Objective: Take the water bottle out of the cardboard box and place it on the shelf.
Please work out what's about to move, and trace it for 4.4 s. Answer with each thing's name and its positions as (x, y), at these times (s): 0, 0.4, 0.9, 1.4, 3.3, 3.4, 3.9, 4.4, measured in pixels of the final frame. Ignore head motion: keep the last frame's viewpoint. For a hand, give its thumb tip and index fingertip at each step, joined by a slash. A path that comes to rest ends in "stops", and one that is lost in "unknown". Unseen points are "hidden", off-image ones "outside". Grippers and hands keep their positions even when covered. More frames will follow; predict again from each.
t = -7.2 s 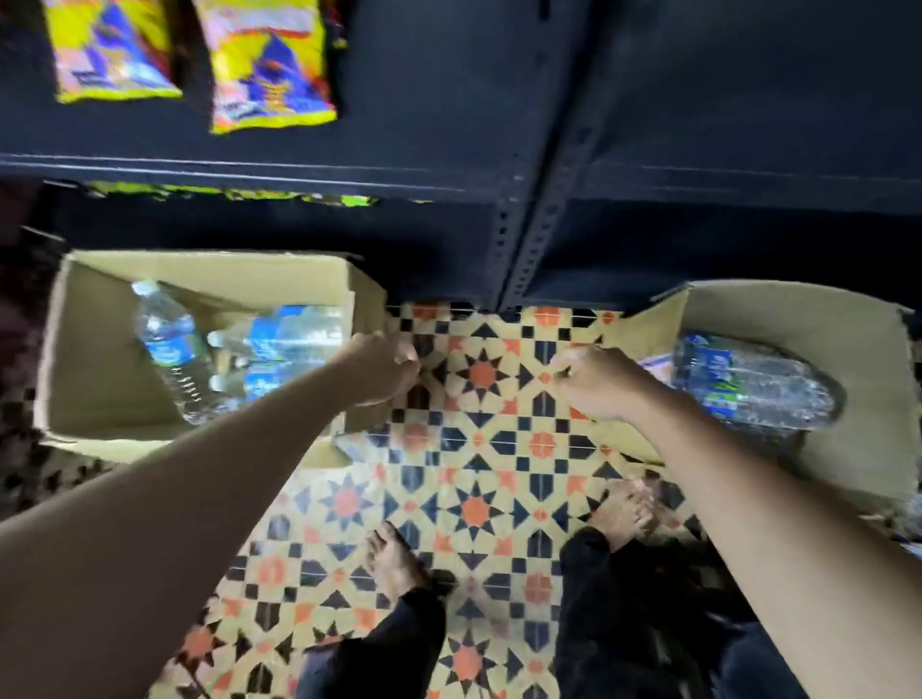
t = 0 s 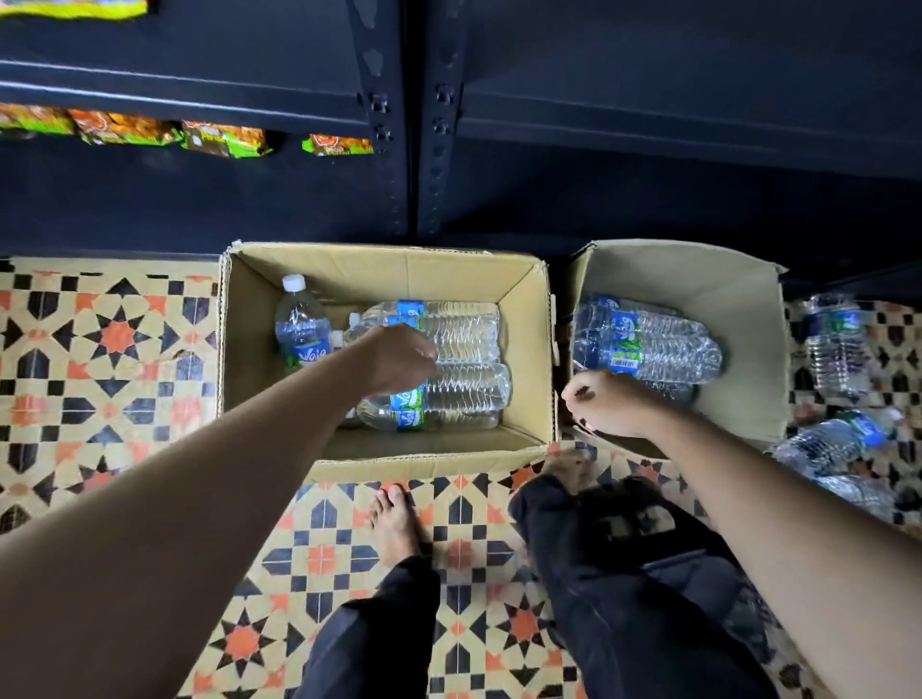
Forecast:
clear water bottle with blue label: (645, 352) (645, 352) (645, 352) (645, 352) (665, 333) stops
clear water bottle with blue label: hidden hidden (690, 375) (690, 375) hidden hidden hidden (608, 376)
left hand: (428, 360)/(438, 355) (522, 340)/(522, 344) (619, 315)/(609, 321) (652, 350)/(646, 354) unknown
right hand: (573, 398)/(561, 397) (628, 366)/(618, 365) (729, 347)/(711, 344) (735, 349)/(717, 345) (651, 364)/(672, 313) (649, 366)/(671, 310) (652, 361)/(670, 306) (652, 362)/(670, 319)

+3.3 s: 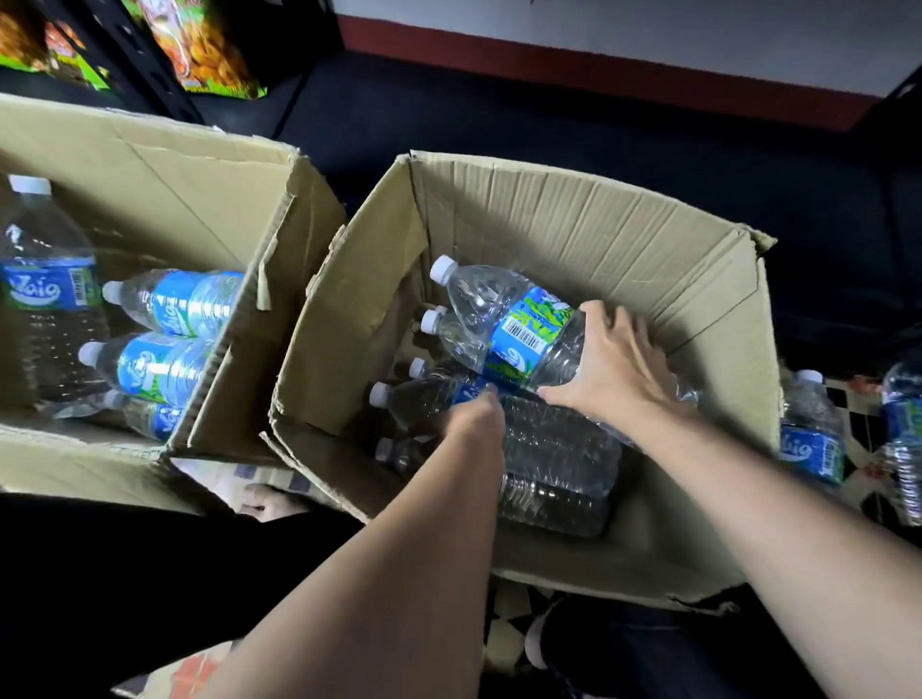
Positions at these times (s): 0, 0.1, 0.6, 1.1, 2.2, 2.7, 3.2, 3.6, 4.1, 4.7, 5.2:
clear water bottle with blue label: (559, 346) (558, 346) (560, 353) (553, 349) (632, 312) hidden hidden hidden hidden hidden hidden
clear water bottle with blue label: hidden hidden hidden (496, 425) (494, 353) outside hidden hidden hidden hidden hidden
right hand: (535, 400)/(583, 320) (531, 402)/(581, 316) (536, 393)/(593, 319) (535, 394)/(584, 335) (579, 363)/(664, 329) (912, 170)/outside unknown

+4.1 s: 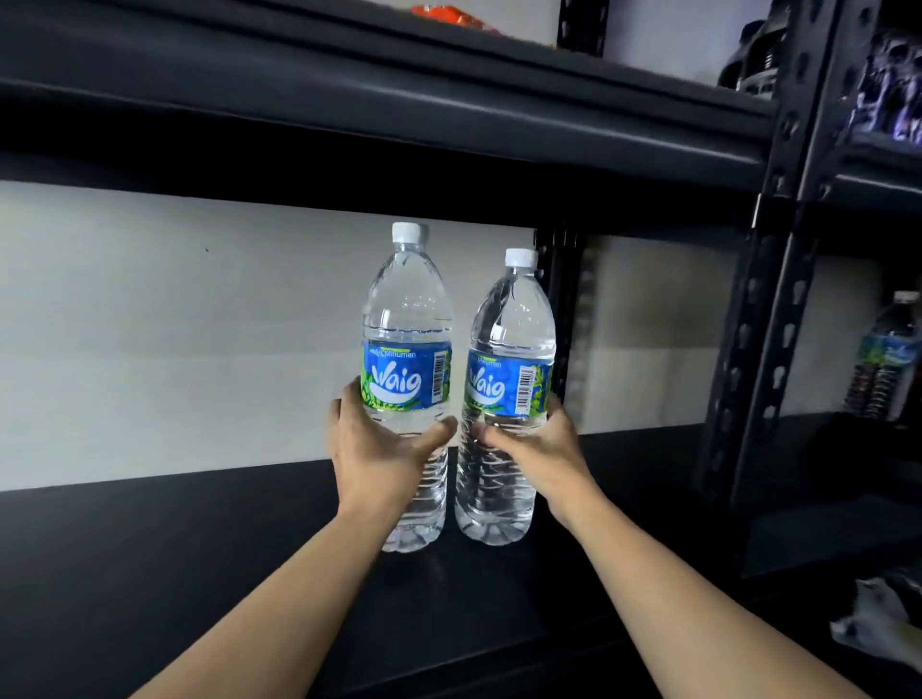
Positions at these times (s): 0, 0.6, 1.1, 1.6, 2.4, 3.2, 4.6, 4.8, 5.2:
clear water bottle with blue label: (506, 399) (509, 383) (509, 384) (499, 374) stops
clear water bottle with blue label: (406, 389) (405, 377) (406, 381) (390, 377) (407, 374) (408, 382) (414, 375) stops
left hand: (450, 419)/(383, 380) (443, 409)/(383, 375) (442, 414)/(382, 378) (430, 411)/(372, 376) (445, 406)/(384, 368) (451, 443)/(374, 390) (434, 481)/(386, 460) (428, 485)/(381, 467) (378, 579)/(382, 550)
right hand: (471, 432)/(494, 402) (476, 412)/(495, 384) (464, 444)/(527, 407) (469, 455)/(494, 433) (480, 490)/(518, 466) (477, 493)/(517, 465) (476, 492)/(516, 464) (476, 492)/(511, 477) (471, 532)/(478, 522)

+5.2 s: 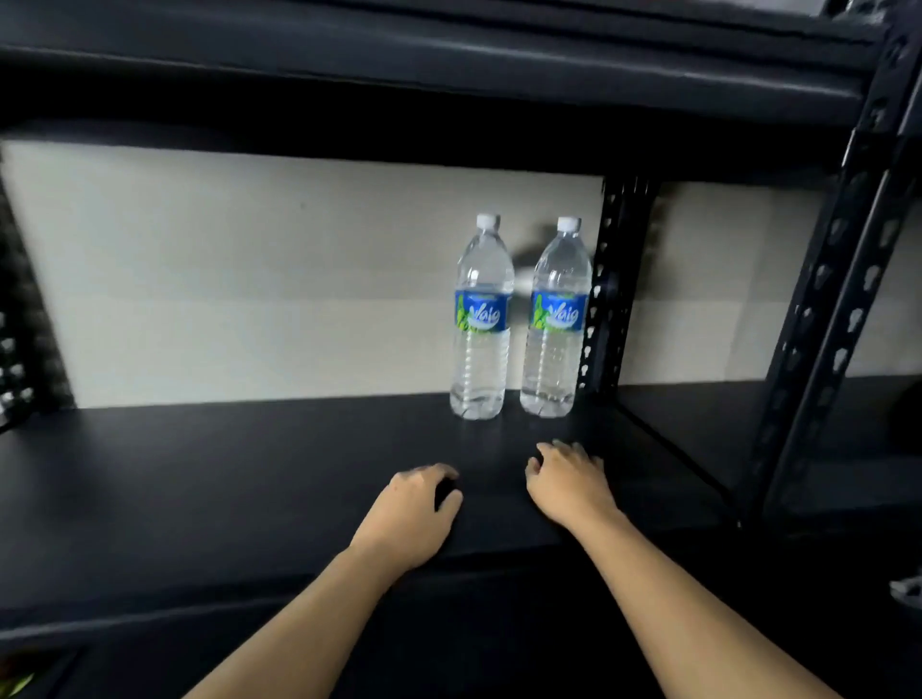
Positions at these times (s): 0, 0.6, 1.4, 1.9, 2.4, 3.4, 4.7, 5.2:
clear water bottle with blue label: hidden outside outside outside outside outside (366, 362) (371, 329)
clear water bottle with blue label: hidden outside outside outside outside outside (159, 328) (167, 313)
left hand: (458, 485)/(459, 464) outside outside outside outside outside (320, 369)/(236, 323) (292, 359)/(215, 321)
right hand: (534, 458)/(539, 452) outside outside outside outside outside (325, 374)/(405, 355) (344, 347)/(402, 330)

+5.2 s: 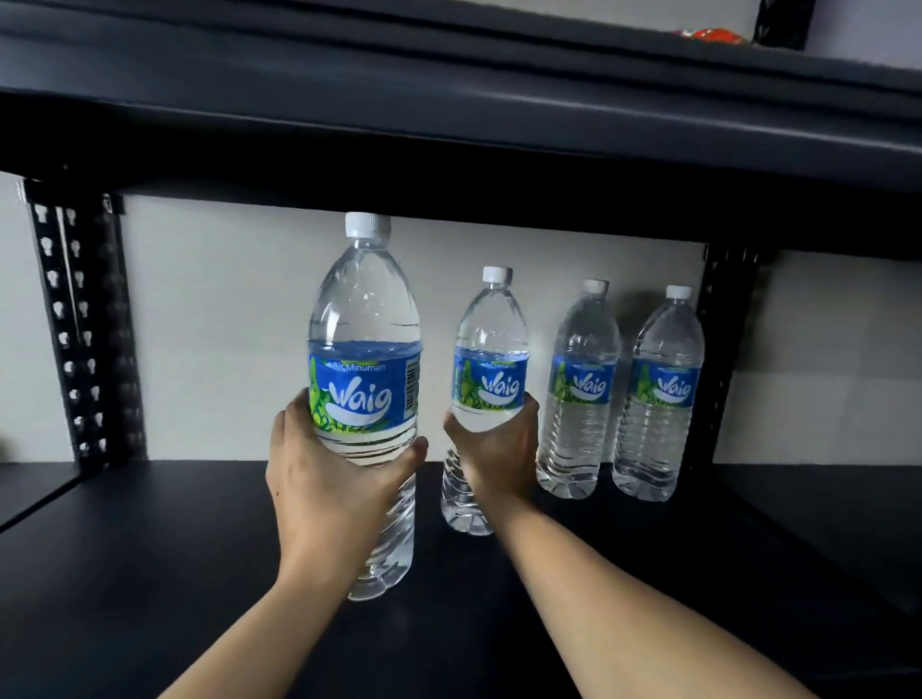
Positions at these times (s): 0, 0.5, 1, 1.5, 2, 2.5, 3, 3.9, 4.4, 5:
clear water bottle with blue label: (487, 401) (479, 403) (473, 387) stops
clear water bottle with blue label: (366, 408) (354, 406) (365, 410) (349, 407) (353, 408) (368, 387) (370, 398) (369, 384) stops
left hand: (421, 438)/(340, 391) (409, 441)/(330, 391) (416, 445)/(340, 395) (402, 442)/(328, 394) (404, 437)/(333, 395) (407, 415)/(348, 378) (412, 449)/(344, 393) (399, 483)/(341, 451) (397, 479)/(341, 456) (383, 506)/(328, 482)
right hand: (446, 415)/(504, 399) (441, 479)/(491, 442) (442, 468)/(480, 447) (443, 474)/(484, 455) (450, 488)/(480, 476) (459, 520)/(502, 486) (457, 522)/(501, 487) (457, 522)/(501, 485) (457, 522)/(500, 487) (463, 519)/(499, 508)

